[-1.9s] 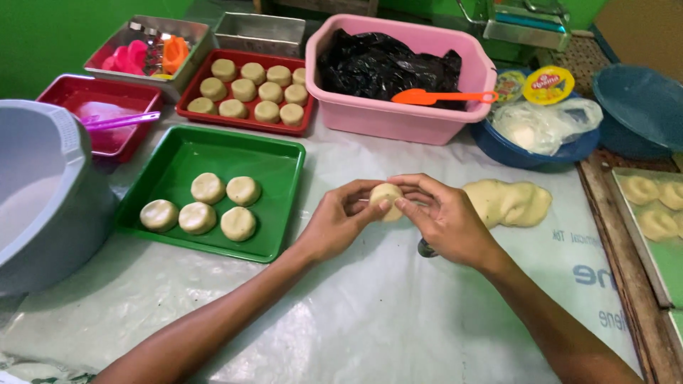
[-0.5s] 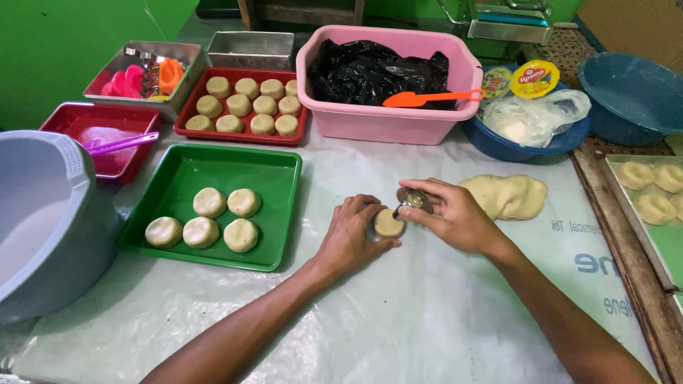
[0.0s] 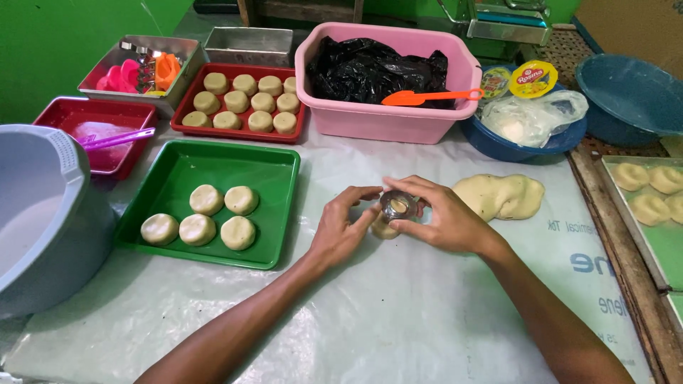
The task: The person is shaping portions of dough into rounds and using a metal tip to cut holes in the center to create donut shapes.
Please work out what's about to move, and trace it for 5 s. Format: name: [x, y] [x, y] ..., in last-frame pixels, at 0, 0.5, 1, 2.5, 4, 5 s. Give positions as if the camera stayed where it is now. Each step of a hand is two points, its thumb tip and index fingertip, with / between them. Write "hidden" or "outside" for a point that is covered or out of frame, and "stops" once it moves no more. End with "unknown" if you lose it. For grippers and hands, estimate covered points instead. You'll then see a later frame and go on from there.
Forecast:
right hand: [391, 227]/[382, 184] [409, 205]/[404, 195] [403, 198]/[396, 193] [406, 210]/[398, 205] [401, 213]/[391, 205] [398, 215]/[391, 211]

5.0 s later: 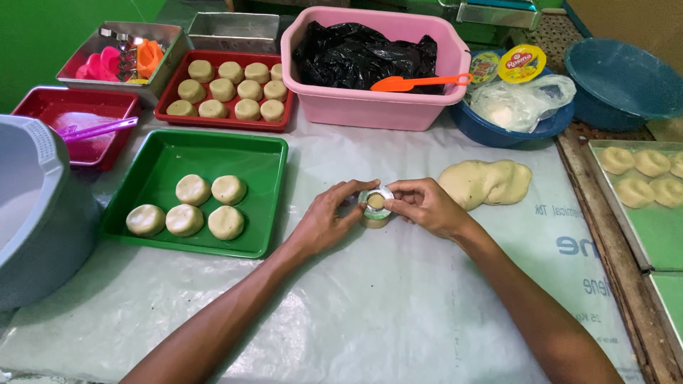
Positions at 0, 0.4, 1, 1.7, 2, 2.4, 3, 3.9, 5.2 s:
pale dough round (first donut): [375, 219] [375, 219] [375, 219] [377, 212] [377, 213] [380, 213] [380, 212] [378, 215] outside
metal cone cutting tip: [376, 202] [376, 201] [377, 201] [400, 180] [405, 176] [405, 177] [406, 214] [407, 234] [407, 234]
shiny metal ring collar: [376, 203] [376, 204] [377, 203] [403, 172] [408, 170] [407, 171] [406, 215] [409, 244] [409, 244]
left hand: [365, 208]/[378, 185] [364, 206]/[379, 184] [366, 222]/[368, 173] [377, 231]/[373, 208] [382, 229]/[374, 212] [387, 230]/[376, 210] [384, 230]/[376, 211] [369, 216]/[368, 206] [658, 242]/[665, 222]
right hand: [389, 204]/[382, 201] [388, 205]/[381, 201] [387, 195]/[380, 197] [415, 171]/[405, 168] [421, 168]/[412, 168] [420, 169]/[412, 169] [411, 203]/[406, 204] [390, 210]/[386, 202] outside

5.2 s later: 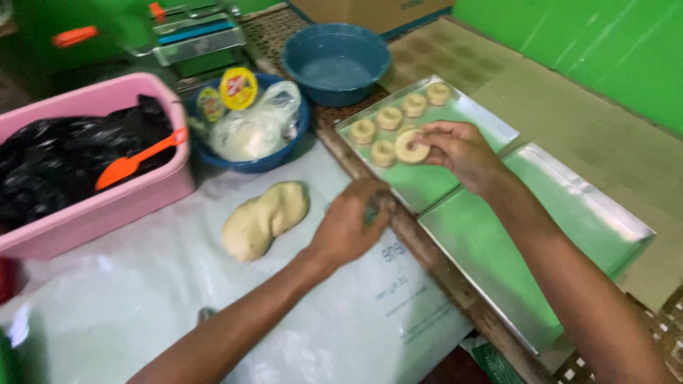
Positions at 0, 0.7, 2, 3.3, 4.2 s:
pale dough round (first donut): [412, 146] [425, 134] [430, 126] stops
left hand: [389, 210]/[388, 188] [439, 228]/[439, 208] [400, 266]/[395, 237] outside outside
right hand: [424, 137]/[417, 133] [437, 115]/[433, 114] [366, 146]/[359, 143] outside outside

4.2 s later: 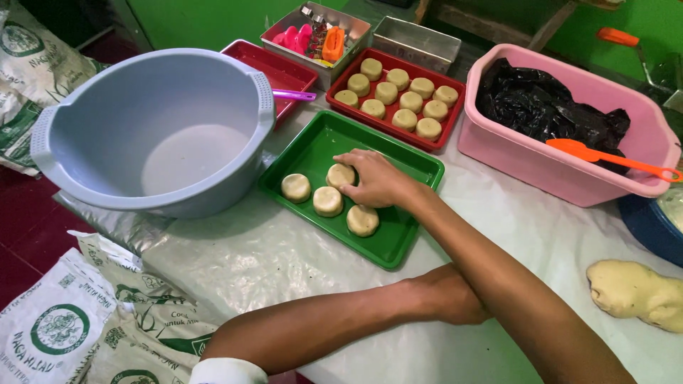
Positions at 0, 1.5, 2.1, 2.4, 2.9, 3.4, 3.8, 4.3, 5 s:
pale dough round (second donut): [340, 176] [498, 220] [565, 283] [560, 291] [562, 292] [552, 291] stops
metal cone cutting tip: hidden [498, 297] [467, 314] [467, 314] [467, 314] [467, 314] [473, 322] [556, 260] [538, 265]
shiny metal ring collar: hidden [492, 297] [455, 309] [455, 309] [455, 309] [455, 309] [466, 316] [545, 254] [536, 262]
left hand: [498, 300]/[487, 304] [513, 324]/[531, 285] [521, 271]/[514, 251] [538, 274]/[540, 255] [537, 295]/[541, 269] [528, 306]/[546, 277] [536, 300]/[547, 276] [541, 262]/[542, 255] [544, 269]/[553, 247]
right hand: [344, 190]/[337, 162] [484, 216]/[480, 191] [554, 277]/[549, 258] [545, 283]/[542, 269] [556, 299]/[559, 287] [485, 343]/[482, 317] [500, 341]/[495, 328] [573, 278]/[586, 269] [558, 281]/[567, 278]

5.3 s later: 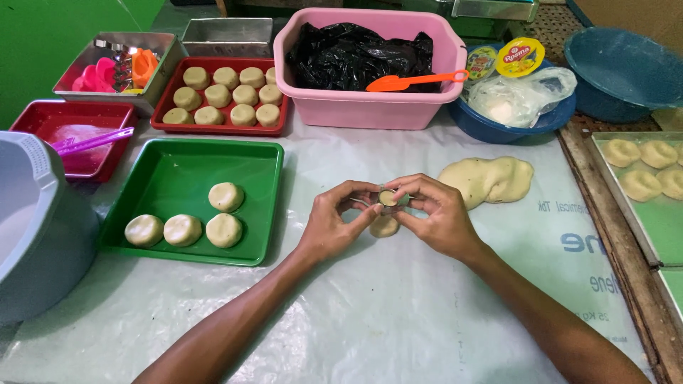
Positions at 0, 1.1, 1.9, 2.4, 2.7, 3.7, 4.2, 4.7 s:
metal cone cutting tip: [386, 199] [382, 195] [407, 179] [418, 173] [411, 181] hidden hidden hidden
shiny metal ring collar: [386, 201] [382, 198] [393, 204] [376, 193] [370, 190] [137, 80] [121, 88] [121, 76]
left hand: [381, 210]/[380, 188] [373, 211]/[366, 190] [381, 214]/[382, 207] [374, 200]/[367, 197] [366, 194]/[362, 189] [136, 82]/[129, 85] [126, 90]/[115, 92] [151, 79]/[152, 79]
right hand: [388, 212]/[393, 200] [383, 213]/[385, 186] [407, 185]/[404, 168] [416, 175]/[411, 152] [406, 192]/[406, 169] [435, 173]/[418, 178] unknown

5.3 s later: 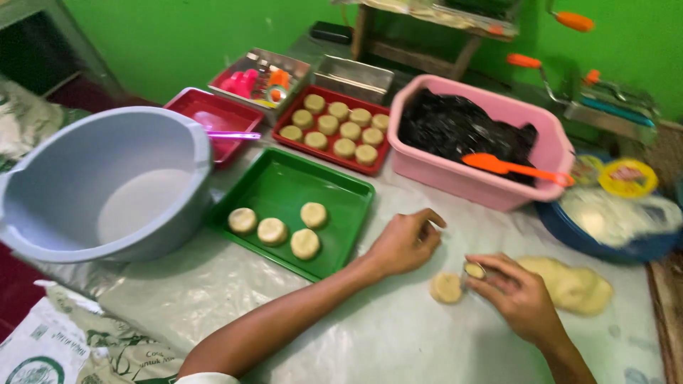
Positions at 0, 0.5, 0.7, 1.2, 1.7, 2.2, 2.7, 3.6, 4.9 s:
metal cone cutting tip: [473, 273] [470, 280] [471, 280] [472, 281] [467, 283] [466, 283] [465, 284] [463, 286] [503, 271]
left hand: [434, 237]/[439, 228] [446, 311]/[457, 270] [447, 308]/[456, 276] [450, 306]/[457, 274] [450, 310]/[457, 277] [447, 310]/[454, 276] [447, 310]/[453, 277] [447, 311]/[455, 276] [453, 311]/[452, 290]
right hand: [470, 287]/[466, 261] [470, 290]/[468, 263] [471, 290]/[468, 264] [473, 292]/[469, 271] [474, 289]/[464, 275] [472, 289]/[463, 278] [469, 290]/[460, 280] [465, 293]/[461, 285] [500, 278]/[501, 256]

